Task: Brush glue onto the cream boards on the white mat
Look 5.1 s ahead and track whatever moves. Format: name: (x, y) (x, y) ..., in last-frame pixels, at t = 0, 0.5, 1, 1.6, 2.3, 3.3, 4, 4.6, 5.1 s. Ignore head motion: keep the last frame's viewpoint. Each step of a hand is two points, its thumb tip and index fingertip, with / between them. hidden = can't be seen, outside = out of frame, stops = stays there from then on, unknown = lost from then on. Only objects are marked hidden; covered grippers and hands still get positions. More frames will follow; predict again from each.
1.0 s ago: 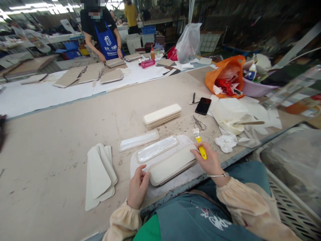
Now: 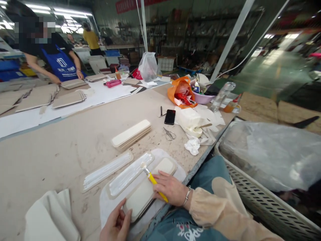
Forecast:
yellow-handled glue brush: (153, 181) (174, 161) (176, 159) (164, 143) (165, 136) (157, 122) (149, 115) (160, 123) (160, 183)
cream lined board: (149, 189) (148, 188) (150, 187) (145, 182) (150, 179) (139, 152) (131, 132) stops
left hand: (132, 212)/(125, 201) (131, 211)/(124, 201) (130, 212)/(125, 200) (145, 183)/(146, 184) (140, 182)/(148, 181) (130, 169)/(129, 164) (114, 138)/(109, 134) (111, 156)/(107, 148) (139, 222)/(123, 198)
right hand: (155, 196)/(155, 191) (170, 168)/(171, 165) (169, 166)/(174, 162) (153, 152)/(161, 145) (155, 144)/(162, 138) (152, 126)/(154, 124) (145, 119)/(146, 116) (155, 127)/(156, 126) (161, 182)/(159, 183)

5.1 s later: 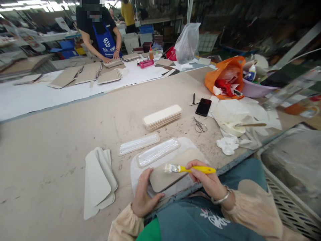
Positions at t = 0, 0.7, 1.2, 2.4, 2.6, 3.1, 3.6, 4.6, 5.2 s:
yellow-handled glue brush: (190, 169) (177, 169) (205, 154) (208, 158) (211, 166) (174, 188) (185, 174) (186, 167) (206, 156)
right hand: (192, 169)/(187, 169) (176, 167)/(176, 171) (204, 151)/(203, 155) (206, 157)/(204, 161) (206, 166)/(202, 165) (176, 192)/(173, 192) (181, 174)/(180, 178) (186, 165)/(185, 167) (204, 157)/(200, 157)

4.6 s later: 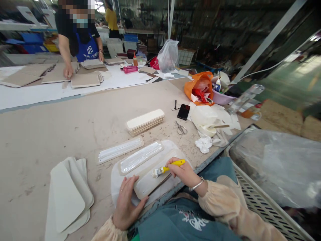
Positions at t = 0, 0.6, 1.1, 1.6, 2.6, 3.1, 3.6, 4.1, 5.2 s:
yellow-handled glue brush: (169, 168) (185, 156) (184, 169) (183, 176) hidden (201, 167) (197, 158) (198, 159) (180, 150)
thin cream liner sheet: (66, 196) (66, 196) (66, 196) (66, 196) (66, 196) (57, 196) (115, 190) (168, 186) (157, 175)
left hand: (144, 195)/(135, 177) (144, 195)/(136, 178) (144, 195)/(136, 178) (144, 195)/(137, 178) (118, 195)/(109, 181) (79, 209)/(73, 203) (96, 207)/(98, 199) (146, 198)/(148, 197) (139, 186)/(133, 180)
right hand: (169, 166)/(167, 168) (184, 157)/(181, 157) (183, 173)/(178, 170) (181, 181)/(176, 178) unknown

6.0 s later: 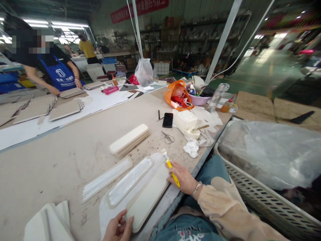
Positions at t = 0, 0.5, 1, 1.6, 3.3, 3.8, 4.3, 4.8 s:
yellow-handled glue brush: (171, 169) (175, 163) (173, 157) (167, 146) (167, 136) (165, 135) (161, 128) (148, 120)
beige rounded backing board: (150, 198) (151, 198) (151, 195) (152, 199) (148, 175) (146, 175) (139, 161) (128, 138)
thin cream liner sheet: (149, 197) (151, 196) (150, 194) (152, 197) (148, 175) (147, 174) (140, 161) (128, 137)
right hand: (168, 179)/(169, 176) (171, 171)/(173, 168) (166, 168)/(174, 161) (161, 155)/(168, 149) (161, 141)/(165, 139) (160, 139)/(164, 138) (156, 132)/(159, 132) (145, 122)/(145, 121)

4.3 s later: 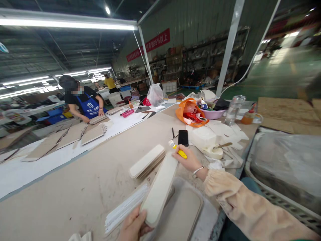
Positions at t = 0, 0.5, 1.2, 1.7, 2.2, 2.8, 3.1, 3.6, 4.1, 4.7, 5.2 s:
yellow-handled glue brush: (179, 151) (164, 141) (181, 152) (154, 201) (149, 206) (164, 191) (158, 196) (163, 193) (173, 187) (167, 201) (149, 224)
beige rounded backing board: (160, 189) (146, 161) stops
thin cream liner sheet: (160, 189) (146, 160) stops
right hand: (174, 155)/(177, 155) (161, 143)/(161, 143) (177, 155)/(177, 155) (152, 200)/(152, 204) (145, 205)/(147, 209) (161, 188)/(164, 192) (156, 193)/(157, 196) (161, 189)/(162, 192) (170, 188)/(169, 188) (166, 206)/(164, 204) (145, 229)/(143, 229)

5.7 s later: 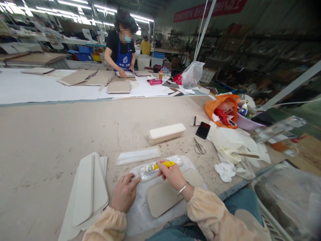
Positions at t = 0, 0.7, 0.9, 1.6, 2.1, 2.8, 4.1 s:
yellow-handled glue brush: (160, 166) (181, 163) (167, 173) (179, 165) (170, 162) (178, 168) (173, 167)
right hand: (159, 163)/(157, 166) (178, 164)/(175, 162) (167, 175)/(165, 173) (176, 162)/(174, 165) (169, 159)/(168, 162) (177, 169)/(175, 166) (170, 164)/(169, 167)

